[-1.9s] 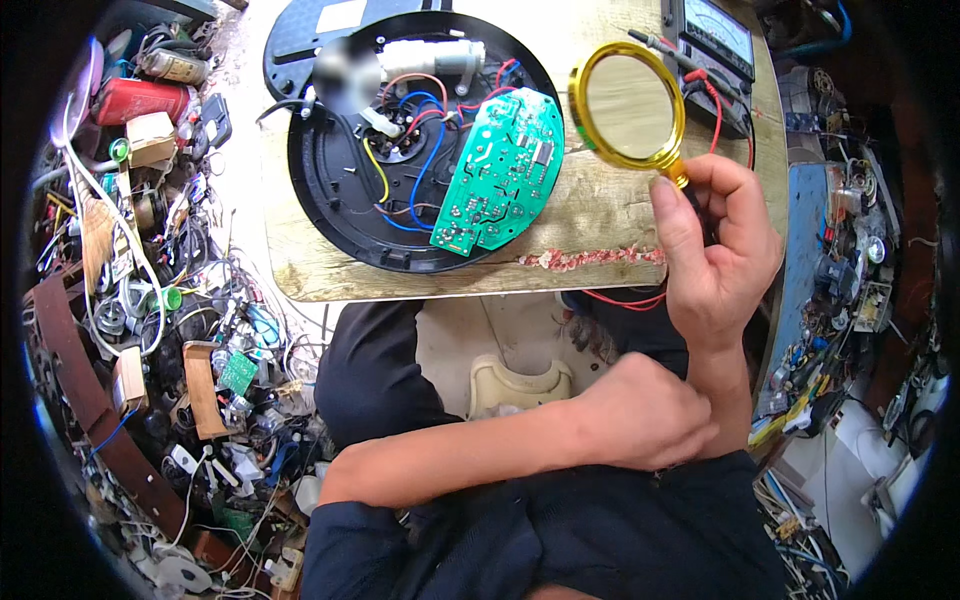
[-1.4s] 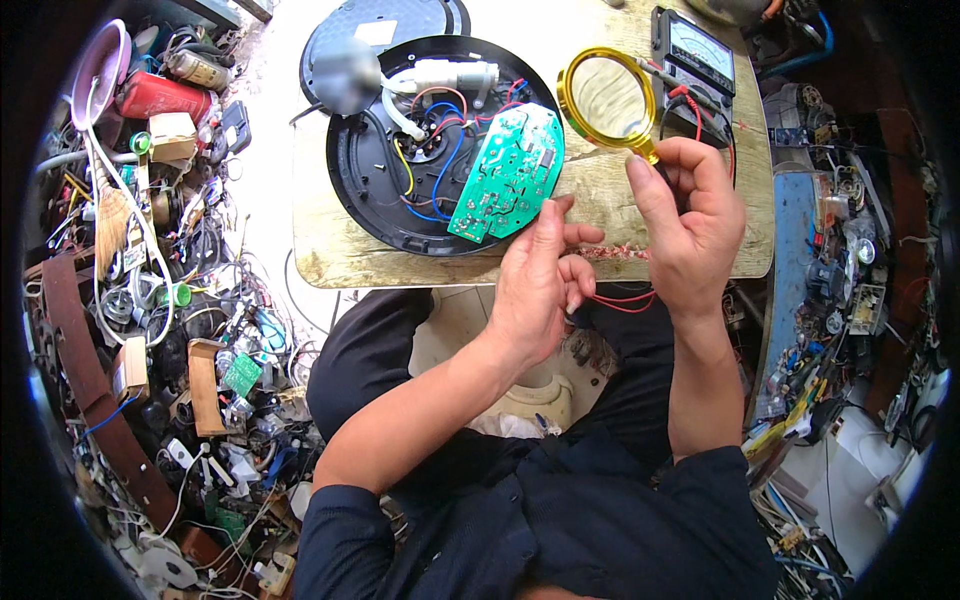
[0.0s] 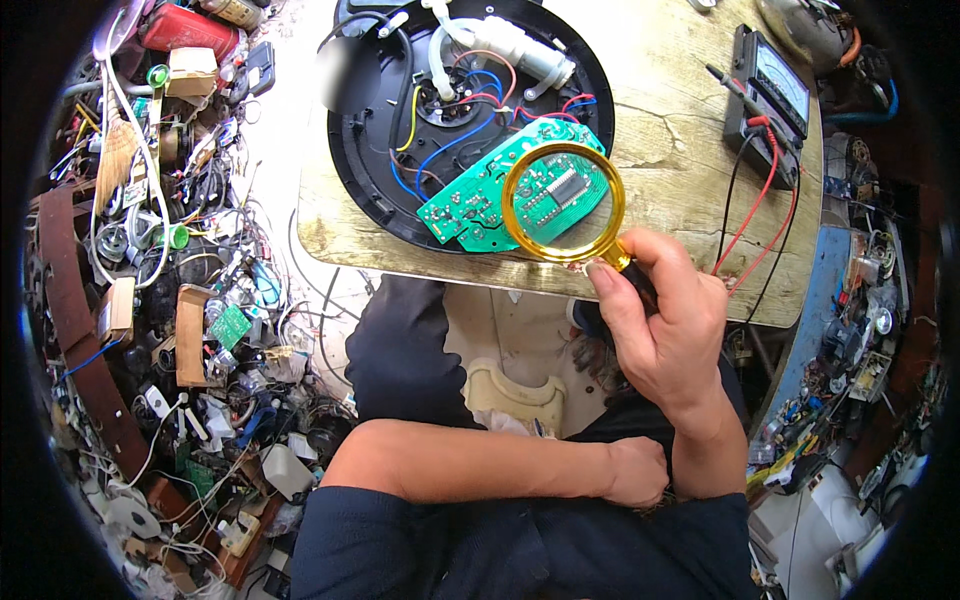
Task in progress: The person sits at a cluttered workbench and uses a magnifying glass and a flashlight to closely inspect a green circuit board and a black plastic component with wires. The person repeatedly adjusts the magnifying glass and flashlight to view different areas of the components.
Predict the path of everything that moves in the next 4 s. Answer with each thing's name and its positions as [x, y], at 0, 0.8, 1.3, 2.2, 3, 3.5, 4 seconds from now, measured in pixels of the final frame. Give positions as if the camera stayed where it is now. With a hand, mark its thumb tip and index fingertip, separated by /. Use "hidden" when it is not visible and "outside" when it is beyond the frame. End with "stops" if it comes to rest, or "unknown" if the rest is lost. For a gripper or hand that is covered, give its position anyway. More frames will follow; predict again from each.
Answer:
gold-rimmed magnifying glass: [564, 204] [576, 212] [578, 213] [580, 214] [579, 217] [684, 170] [624, 152]
left hand: [640, 494]/[631, 489] [643, 508]/[635, 497] [644, 505]/[635, 499] [640, 502]/[632, 499] [640, 504]/[630, 498] [634, 488]/[632, 469] [472, 437]/[463, 432]
right hand: [593, 272]/[618, 245] [602, 291]/[632, 257] [602, 291]/[635, 259] [600, 299]/[636, 259] [600, 296]/[636, 260] [659, 200]/[675, 203] [599, 182]/[607, 174]

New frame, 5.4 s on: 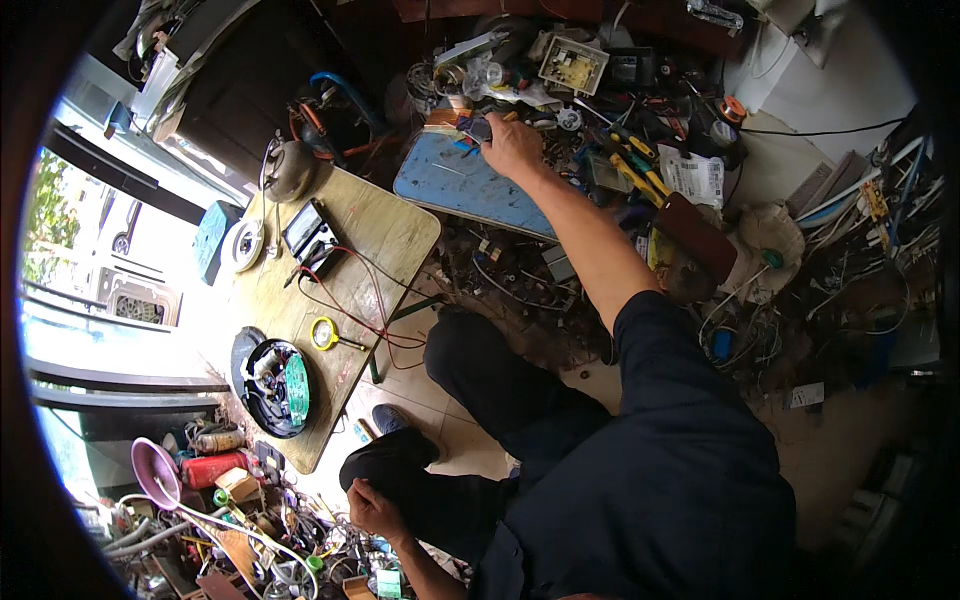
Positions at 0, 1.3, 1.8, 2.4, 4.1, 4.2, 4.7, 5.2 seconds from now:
gold-rimmed magnifying glass: [326, 334] [326, 334] [326, 334] [333, 323] [291, 381] stops
black headlamp flashlight with striped strap: [478, 130] [419, 482] [452, 511] [236, 484] [264, 419] stops
left hand: [355, 480]/[365, 484] [425, 495]/[342, 478] [453, 510]/[423, 481] [239, 482]/[225, 486] [262, 417]/[248, 420] [261, 417]/[248, 420] [265, 417]/[249, 420] [270, 420]/[249, 420]
right hand: [486, 145]/[493, 122] [441, 482]/[398, 469] [414, 518]/[392, 511] [355, 326]/[357, 310] [319, 371]/[302, 364] stops

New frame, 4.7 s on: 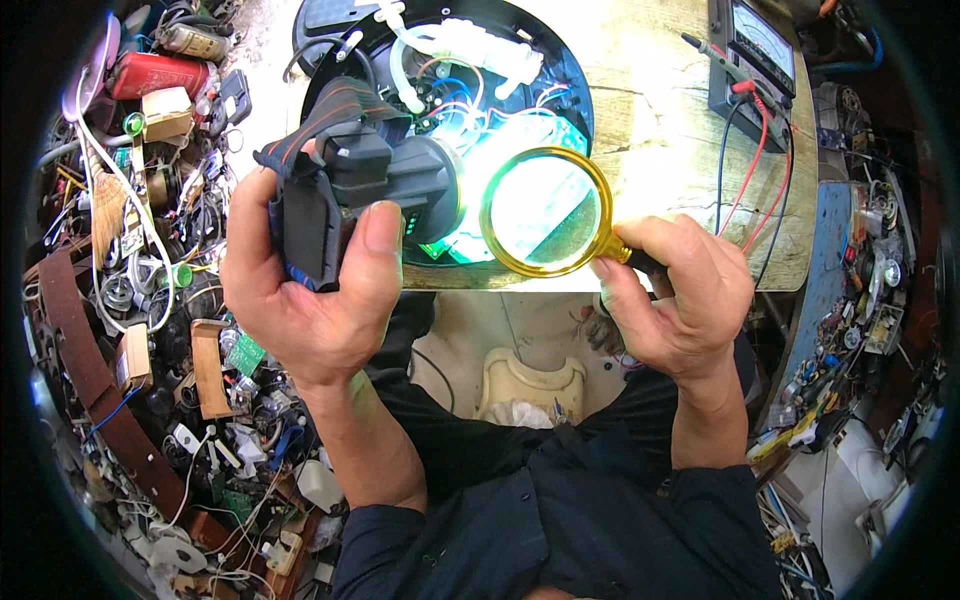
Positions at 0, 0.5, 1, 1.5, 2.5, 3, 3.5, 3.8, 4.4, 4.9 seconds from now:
black headlamp flashlight with striped strap: [365, 187] [371, 194] [377, 195] [381, 188] [394, 184] [398, 181] [396, 175] [403, 176] [403, 183] [401, 189]
left hand: [379, 205]/[301, 147] [390, 228]/[304, 155] [377, 230]/[293, 147] [389, 234]/[285, 152] [403, 233]/[314, 138] [411, 230]/[330, 128] [415, 229]/[325, 124] [434, 226]/[326, 126] [439, 231]/[336, 129] [431, 238]/[330, 131]

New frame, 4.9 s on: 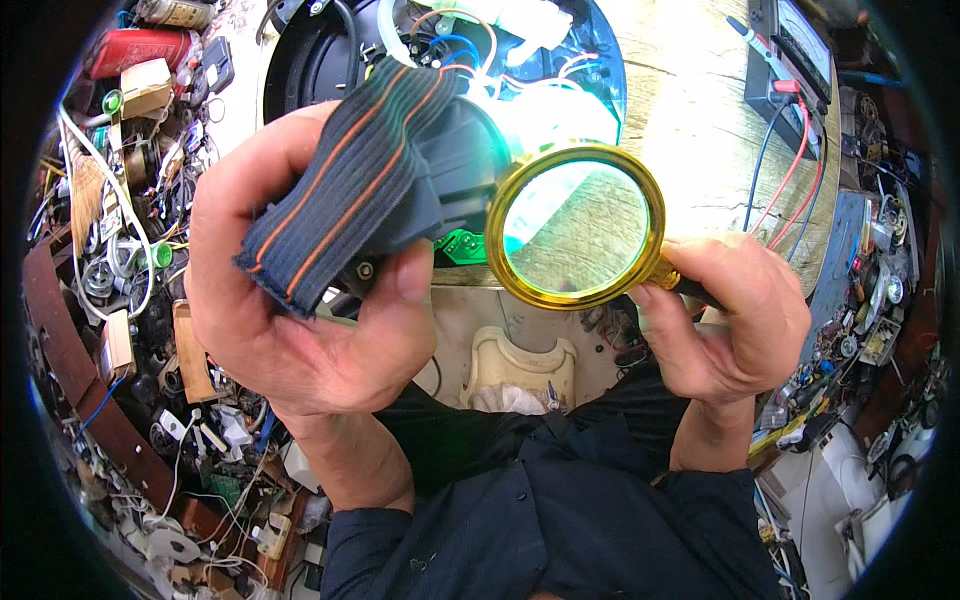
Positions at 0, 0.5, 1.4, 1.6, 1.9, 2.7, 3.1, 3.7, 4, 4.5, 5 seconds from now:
gold-rimmed magnifying glass: [576, 226] [581, 219] [584, 219] [586, 218] [593, 216] [583, 222] [581, 221] [568, 224] [572, 224] [582, 216] [586, 216]
black headlamp flashlight with striped strap: [384, 180] [374, 175] [362, 181] [337, 175] [311, 172] [334, 177] [332, 174] [328, 174] [329, 173] [330, 161] [344, 149]
left hand: [424, 244]/[290, 103] [413, 247]/[279, 104] [380, 243]/[259, 108] [362, 247]/[222, 113] [296, 235]/[209, 106] [337, 243]/[237, 107] [325, 240]/[232, 113] [312, 247]/[221, 122] [310, 242]/[221, 121] [309, 229]/[219, 113] [323, 213]/[232, 90]
right hand: [635, 282]/[672, 241] [636, 275]/[673, 236] [643, 277]/[682, 230] [642, 273]/[680, 229] [646, 277]/[681, 235] [639, 280]/[678, 232] [639, 280]/[679, 232] [632, 282]/[667, 229] [639, 282]/[670, 232] [642, 277]/[682, 224] [643, 280]/[685, 224]

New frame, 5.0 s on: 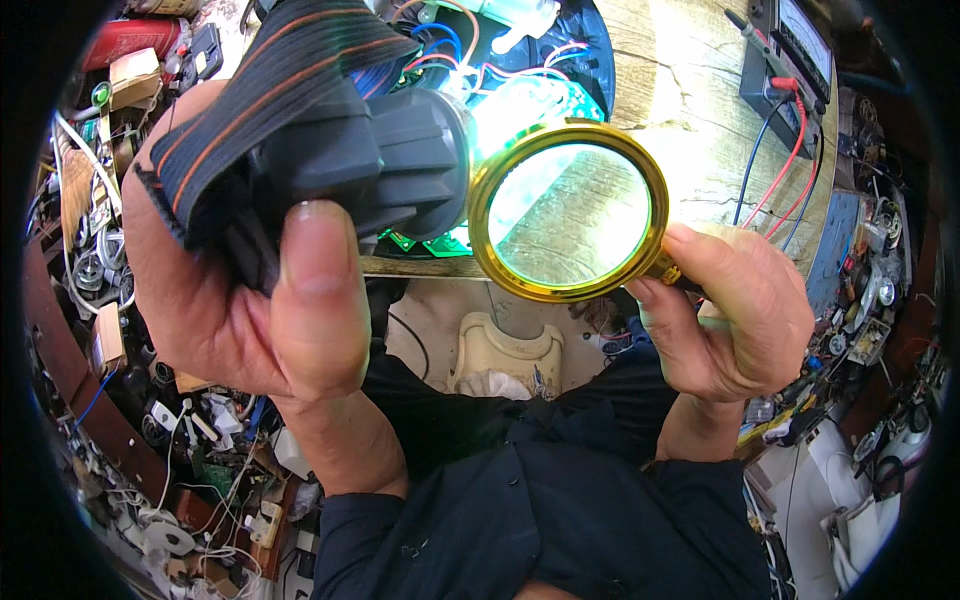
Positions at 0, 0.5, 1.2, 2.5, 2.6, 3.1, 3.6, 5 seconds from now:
gold-rimmed magnifying glass: [569, 211] [563, 213] [570, 210] [571, 209] [569, 209] [564, 211] [541, 224] [496, 275]
black headlamp flashlight with striped strap: [315, 147] [304, 146] [310, 138] [311, 135] [314, 134] [309, 140] [300, 172] [281, 264]
left hand: [293, 215]/[204, 91] [219, 208]/[165, 81] [231, 208]/[175, 72] [216, 204]/[147, 96] [220, 202]/[149, 88] [227, 208]/[158, 98] [280, 233]/[190, 73] [256, 261]/[186, 163]
right hand: [626, 277]/[671, 223] [630, 283]/[666, 227] [633, 282]/[672, 224] [628, 280]/[669, 222] [628, 280]/[670, 224] [627, 285]/[665, 228] [613, 290]/[645, 243] [582, 311]/[595, 304]

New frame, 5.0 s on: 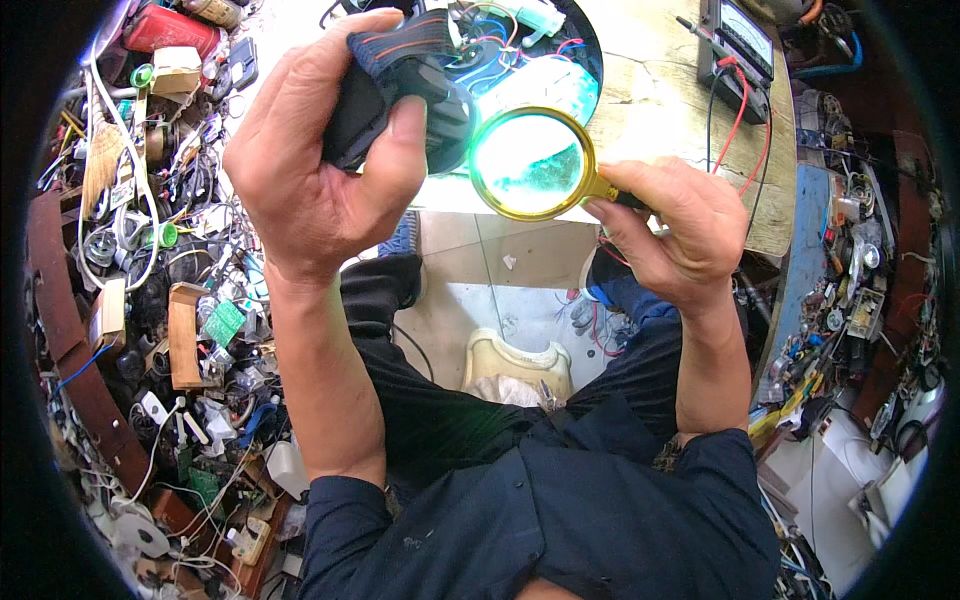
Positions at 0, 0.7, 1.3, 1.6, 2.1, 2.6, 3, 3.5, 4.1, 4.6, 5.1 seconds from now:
gold-rimmed magnifying glass: [533, 163] [673, 108] [636, 122] [568, 137] [525, 150] [516, 158] [519, 165] [533, 170] [537, 182] [534, 185] [529, 180]
black headlamp flashlight with striped strap: [401, 99] [363, 84] [406, 70] [405, 75] [397, 74] [388, 79] [386, 83] [387, 86] [400, 89] stops
left hand: [380, 96]/[374, 15] [350, 76]/[312, 36] [419, 65]/[369, 26] [436, 65]/[381, 28] [442, 70]/[378, 23] [436, 76]/[375, 29] [425, 76]/[365, 31] [405, 69]/[364, 15] [430, 79]/[375, 35] stops
right hand: [597, 203]/[606, 165] [695, 166]/[712, 143] [667, 176]/[688, 147] [619, 192]/[638, 152] [590, 196]/[600, 155] [584, 206]/[598, 163] [582, 213]/[599, 167] [590, 216]/[610, 171] [595, 226]/[616, 191] [593, 227]/[612, 192] [587, 224]/[608, 184]

